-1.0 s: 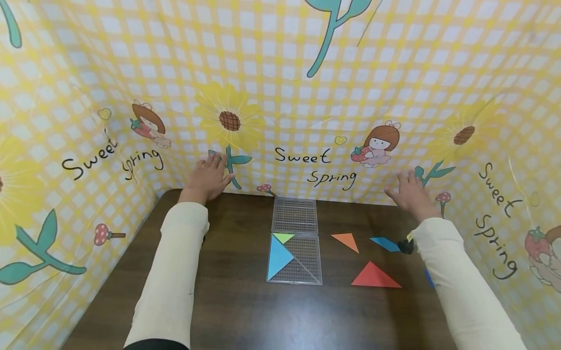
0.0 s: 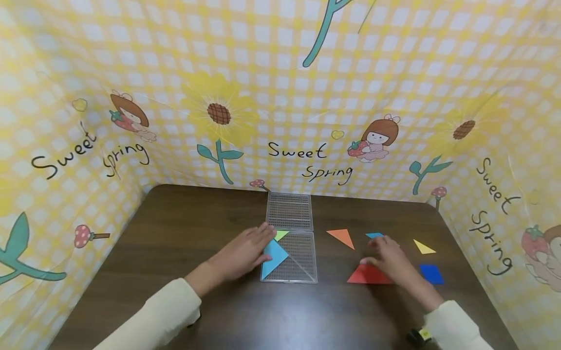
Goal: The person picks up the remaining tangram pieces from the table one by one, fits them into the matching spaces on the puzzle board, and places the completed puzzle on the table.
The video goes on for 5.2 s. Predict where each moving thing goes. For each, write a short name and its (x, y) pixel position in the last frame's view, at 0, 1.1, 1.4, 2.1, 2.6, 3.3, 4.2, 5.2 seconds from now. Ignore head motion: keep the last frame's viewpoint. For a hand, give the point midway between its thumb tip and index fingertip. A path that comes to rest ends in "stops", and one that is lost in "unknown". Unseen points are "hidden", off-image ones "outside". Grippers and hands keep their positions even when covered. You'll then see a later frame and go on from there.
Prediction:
large red triangle: (368, 275) (368, 273) (368, 276) (343, 260) (320, 259) (300, 268) (290, 270) (289, 271)
left hand: (264, 242) (268, 268) stops
right hand: (355, 251) (361, 267) (362, 267) (337, 254) (314, 250) (293, 257) (282, 258) (282, 262)

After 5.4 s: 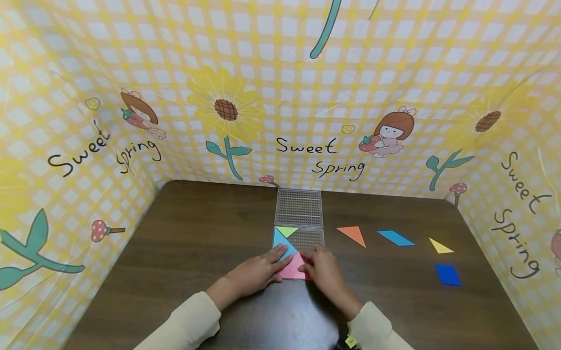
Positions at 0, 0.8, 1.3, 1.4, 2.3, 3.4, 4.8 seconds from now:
blue parallelogram: (396, 237) (396, 237) (396, 237) (396, 237) (388, 235) (396, 241) (343, 232)
right hand: (290, 259) (290, 258) (292, 258) (294, 258) (375, 232) (382, 234) (330, 222)

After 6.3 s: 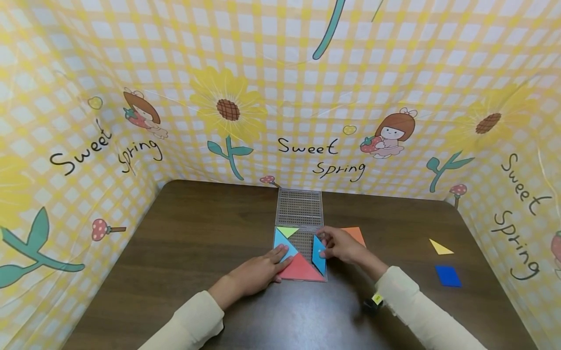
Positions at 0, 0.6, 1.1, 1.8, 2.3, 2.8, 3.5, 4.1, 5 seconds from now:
right hand: (307, 243) (306, 246) (303, 247) (303, 252) (305, 250) (303, 248) (321, 247) (406, 256) (432, 273)

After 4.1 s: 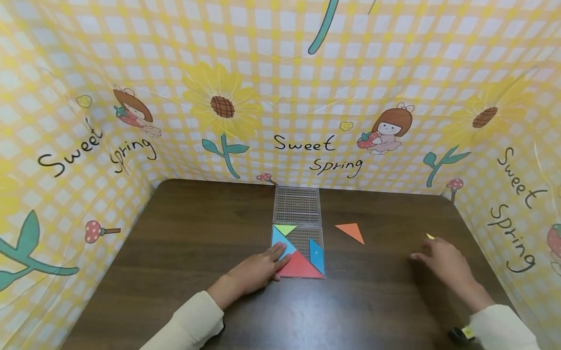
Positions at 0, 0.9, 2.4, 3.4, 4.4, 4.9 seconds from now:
dark blue square: (444, 270) (442, 269) (400, 244) (360, 221) (332, 218) (316, 223)
right hand: (403, 251) (429, 268) (394, 236) (355, 214) (326, 212) (310, 215)

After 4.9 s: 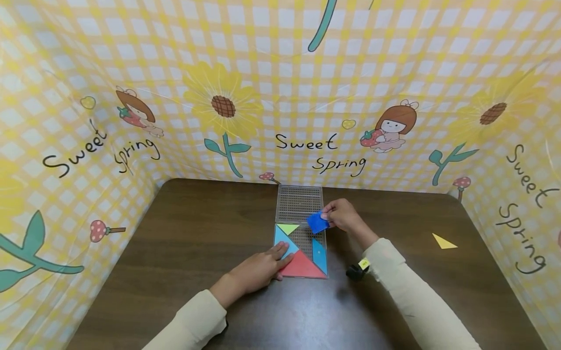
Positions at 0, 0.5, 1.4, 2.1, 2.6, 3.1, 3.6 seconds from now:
dark blue square: (318, 223) (306, 232) (300, 237) stops
right hand: (312, 215) (299, 222) (292, 226) (292, 227) (292, 228) (292, 229) (308, 220)

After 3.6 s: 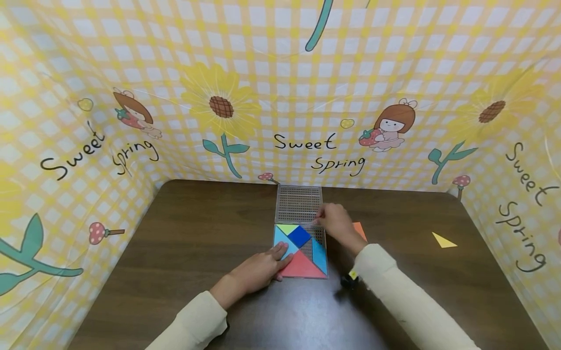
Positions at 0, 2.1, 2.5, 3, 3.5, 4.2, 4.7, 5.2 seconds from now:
small yellow triangle: (443, 241) (442, 243) (432, 235) (409, 221) (386, 215) (352, 220) (334, 225) (320, 234)
right hand: (308, 220) (430, 237) (419, 228) (399, 214) (375, 208) (342, 212) (325, 215) (312, 225)

